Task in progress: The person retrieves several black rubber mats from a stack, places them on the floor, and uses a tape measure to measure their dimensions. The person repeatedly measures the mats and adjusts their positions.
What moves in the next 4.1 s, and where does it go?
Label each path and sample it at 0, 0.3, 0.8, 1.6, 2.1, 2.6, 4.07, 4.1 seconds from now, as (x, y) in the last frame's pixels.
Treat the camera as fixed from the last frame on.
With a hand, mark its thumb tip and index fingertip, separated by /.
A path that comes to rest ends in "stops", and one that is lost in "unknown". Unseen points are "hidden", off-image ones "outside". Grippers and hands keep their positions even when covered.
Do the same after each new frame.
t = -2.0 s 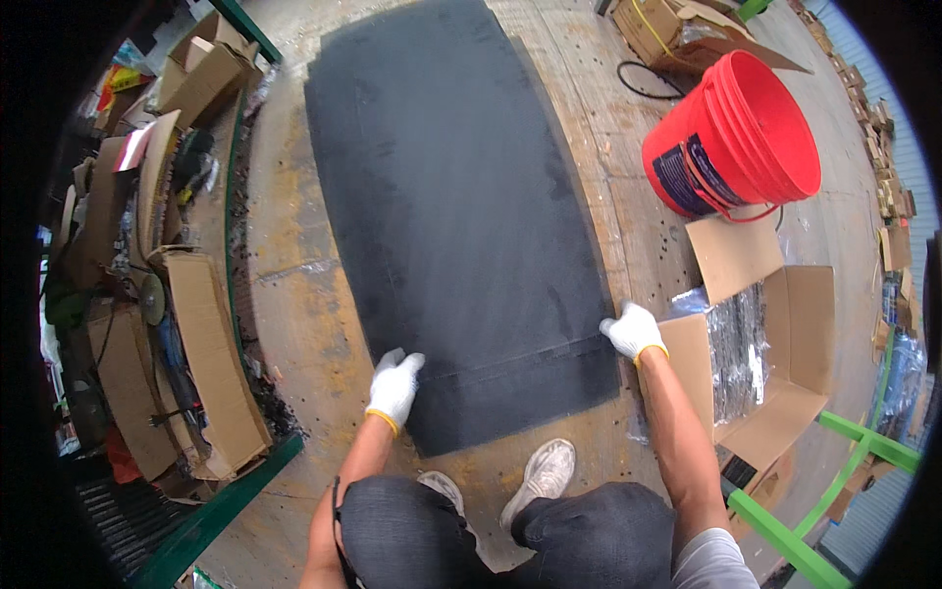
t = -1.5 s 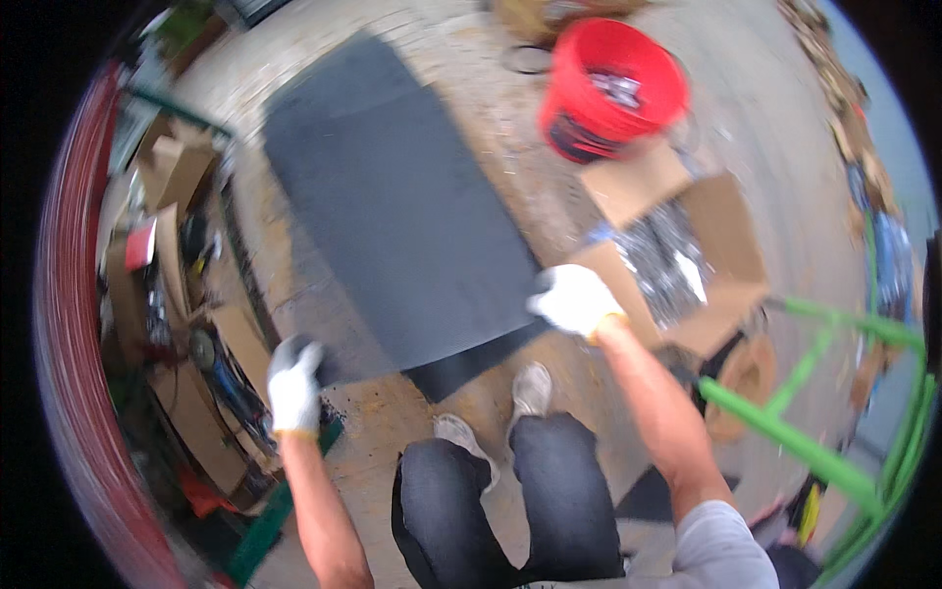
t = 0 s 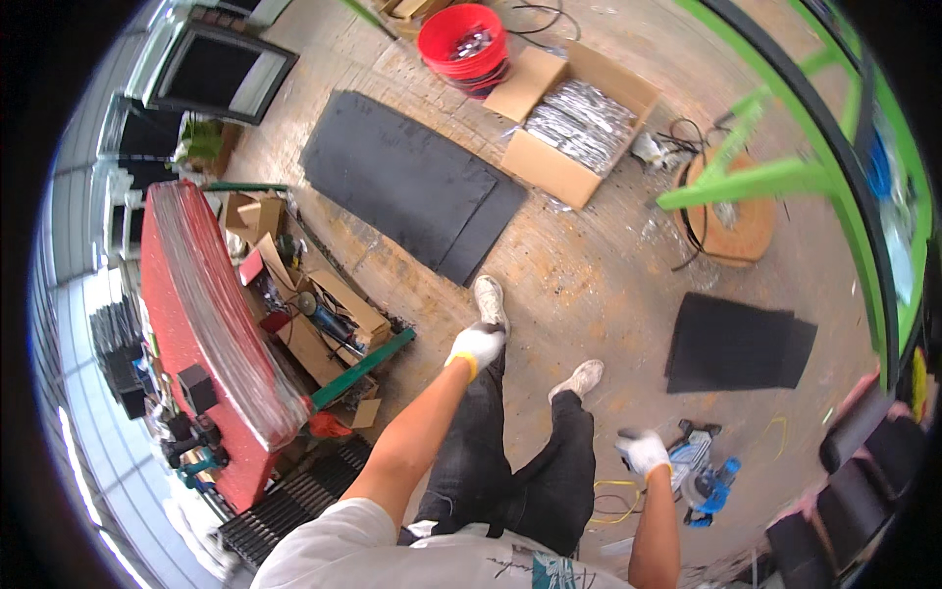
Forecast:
green tape measure: hidden hidden hidden (505, 454) outside (686, 565) (552, 368) (557, 352)
short black mesh mat: (419, 188) (419, 188) (398, 209) (130, 325) outside (761, 356) stops
left hand: (500, 335)/(492, 332) (434, 314)/(436, 318) (423, 274)/(421, 286) (216, 427)/(228, 414) (719, 504)/(715, 479) (791, 391)/(783, 378) (313, 273)/(321, 273) (331, 267)/(338, 267)
right hand: (616, 441)/(618, 430) (529, 286)/(542, 275) (476, 212)/(487, 211) (470, 438)/(492, 427) (744, 588)/(744, 567) (705, 553)/(697, 549) (597, 370)/(603, 372) (595, 352)/(601, 358)

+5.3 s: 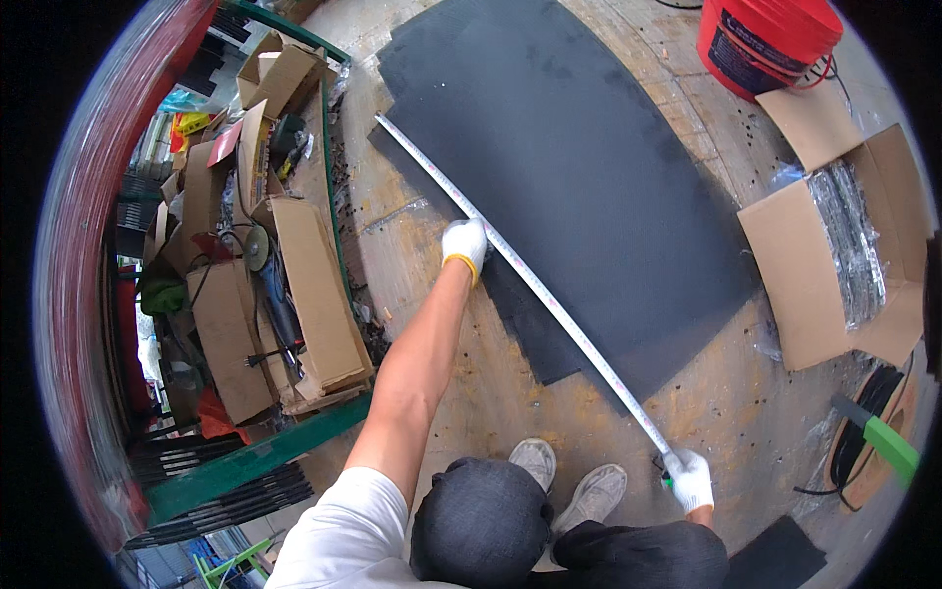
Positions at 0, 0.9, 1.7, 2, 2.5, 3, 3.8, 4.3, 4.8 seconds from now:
green tape measure: (670, 471) (676, 460) (617, 430) (571, 431) (472, 398) (482, 401) (485, 403) (483, 404) (477, 422)
black mesh mat: (567, 221) (567, 221) (567, 221) (567, 221) (567, 221) (567, 221) (567, 221) (577, 227) (562, 197)
left hand: (476, 220)/(487, 231) (469, 211)/(471, 223) (566, 399)/(564, 379) (581, 443)/(582, 401) (477, 393)/(475, 395) (488, 396)/(488, 399) (489, 397)/(490, 400) (484, 395)/(484, 395) (480, 409)/(485, 412)
right hand: (667, 456)/(662, 460) (674, 444)/(670, 448) (622, 399)/(616, 409) (581, 414)/(582, 428) (642, 272)/(637, 287) (643, 273)/(645, 290) (647, 272)/(650, 292) (695, 332)/(694, 348) (672, 304)/(668, 320)

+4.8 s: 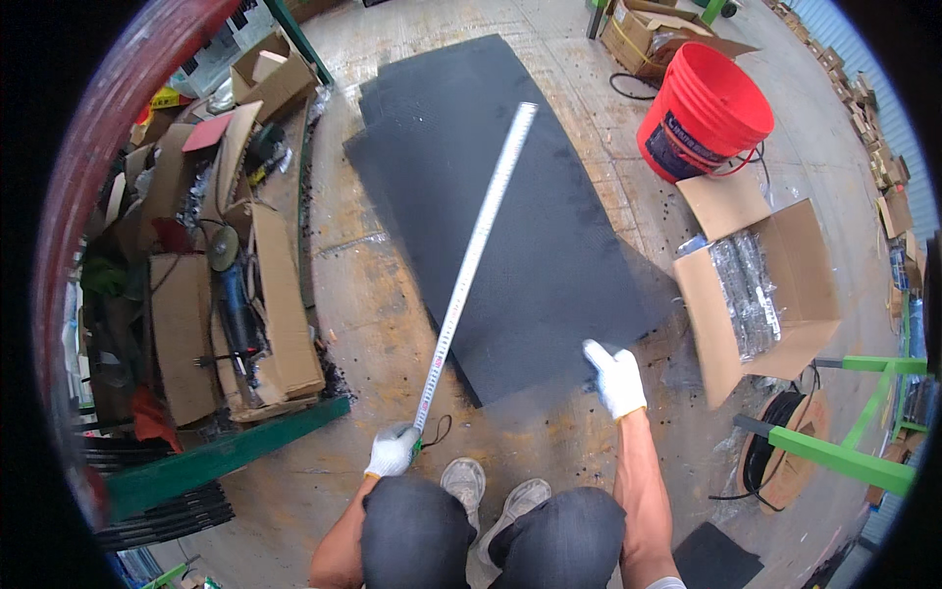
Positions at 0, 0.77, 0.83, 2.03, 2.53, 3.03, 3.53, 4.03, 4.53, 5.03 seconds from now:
green tape measure: (411, 442) outside outside (171, 541) (160, 557) (275, 538) (373, 383) (393, 360) (400, 355) (405, 349)
black mesh mat: (508, 250) (925, 325) hidden outside (603, 528) stops
long black mesh mat: hidden (489, 194) (489, 194) (489, 194) (489, 194) (489, 194) (489, 194) (489, 194) (489, 194) (516, 253)
left hand: (414, 430)/(417, 434) outside outside (192, 549)/(214, 545) (180, 571)/(197, 564) (284, 542)/(291, 530) (385, 378)/(382, 380) (402, 356)/(399, 359) (406, 352)/(404, 355) (411, 344)/(400, 351)

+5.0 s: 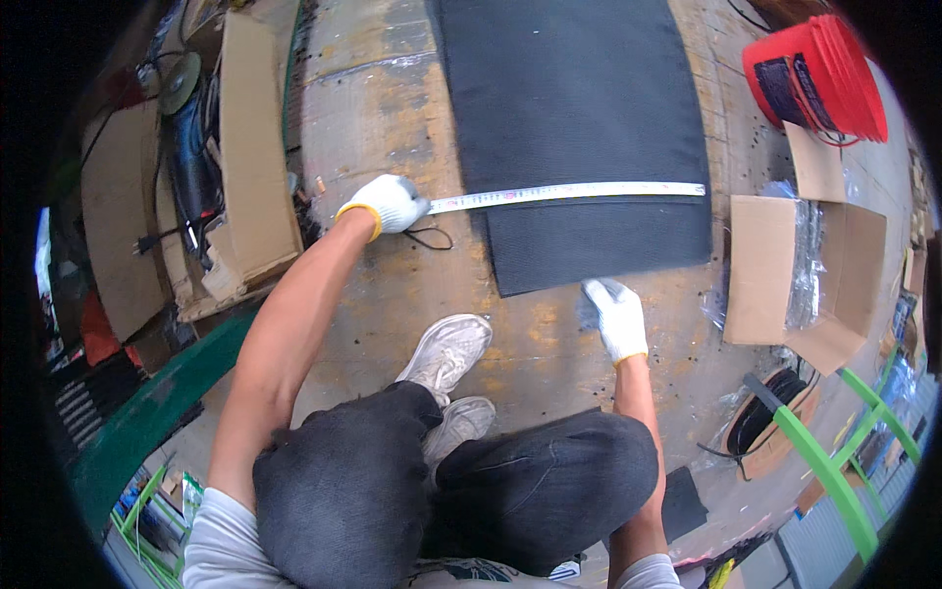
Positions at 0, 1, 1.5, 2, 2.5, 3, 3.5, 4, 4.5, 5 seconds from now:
green tape measure: (415, 208) (359, 195) (488, 265) (547, 356) (546, 432) (534, 423) (541, 397) (483, 278) (350, 447) (311, 523)
long black mesh mat: (574, 118) (578, 93) (562, 133) (539, 132) (539, 132) (539, 132) (539, 132) (548, 136) (744, 238) outside
left hand: (425, 202)/(407, 209) (372, 172)/(370, 195) (499, 225)/(502, 227) (545, 197)/(533, 196) (489, 101)/(468, 104) (490, 88)/(481, 98) (522, 113)/(525, 122) (510, 229)/(507, 236) (366, 348)/(392, 306) (323, 492)/(342, 493)
right hand: (588, 285)/(583, 284) (591, 259)/(588, 273) (552, 303)/(561, 299) (552, 327)/(542, 332) (537, 409)/(532, 417) (531, 403)/(524, 408) (537, 370)/(526, 369) (592, 301)/(573, 302) (767, 522)/(734, 537) outside

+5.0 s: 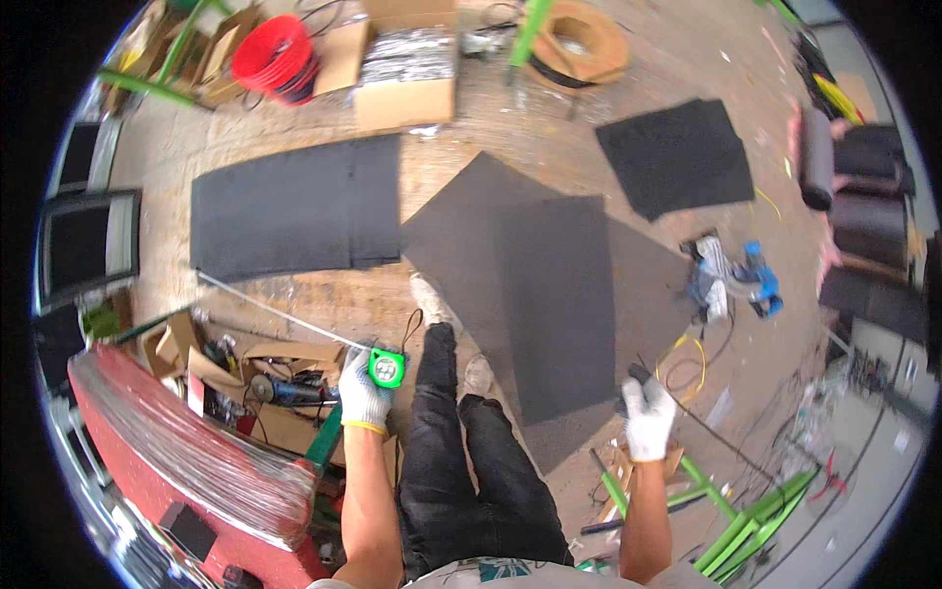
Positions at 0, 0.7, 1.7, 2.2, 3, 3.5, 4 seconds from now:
green tape measure: (386, 368) (422, 388) (359, 314) (343, 287) (346, 286) (361, 276) (428, 234)
long black mesh mat: (545, 302) (487, 235) stops
left hand: (361, 347)/(364, 341) (407, 367)/(415, 362) (356, 307)/(356, 309) (343, 283)/(345, 281) (344, 284)/(347, 285) (349, 262)/(354, 267) (295, 241)/(295, 249)
right hand: (629, 383)/(631, 370) (587, 481)/(590, 481) (397, 222)/(403, 220) (409, 217)/(412, 216) (414, 207)/(415, 209) (377, 236)/(377, 231) (413, 233)/(422, 238)

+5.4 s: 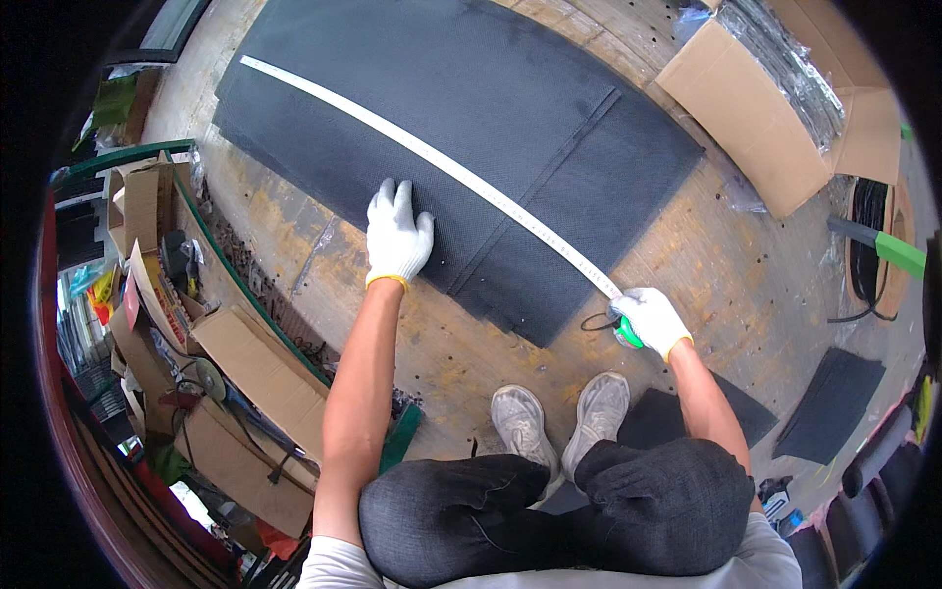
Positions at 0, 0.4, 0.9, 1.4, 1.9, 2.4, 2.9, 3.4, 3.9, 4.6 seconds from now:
green tape measure: (627, 327) (626, 327) (626, 330) (631, 337) (603, 154) (592, 147) (592, 215) hidden hidden hidden
black mesh mat: (412, 125) (412, 125) (412, 125) (412, 125) (411, 105) (409, 102) (389, 124) (246, 127) hidden hidden
left hand: (422, 214)/(403, 181) (478, 255)/(447, 197) (476, 253)/(451, 201) (443, 239)/(388, 216) (394, 238)/(378, 245) (389, 242)/(387, 241) (353, 261)/(363, 256) (309, 354)/(314, 334) unknown
right hand: (616, 300)/(615, 317) (614, 300)/(613, 316) (611, 308)/(603, 313) (611, 307)/(610, 277) (592, 119)/(610, 99) (592, 105)/(587, 111) (549, 158)/(568, 179) unknown

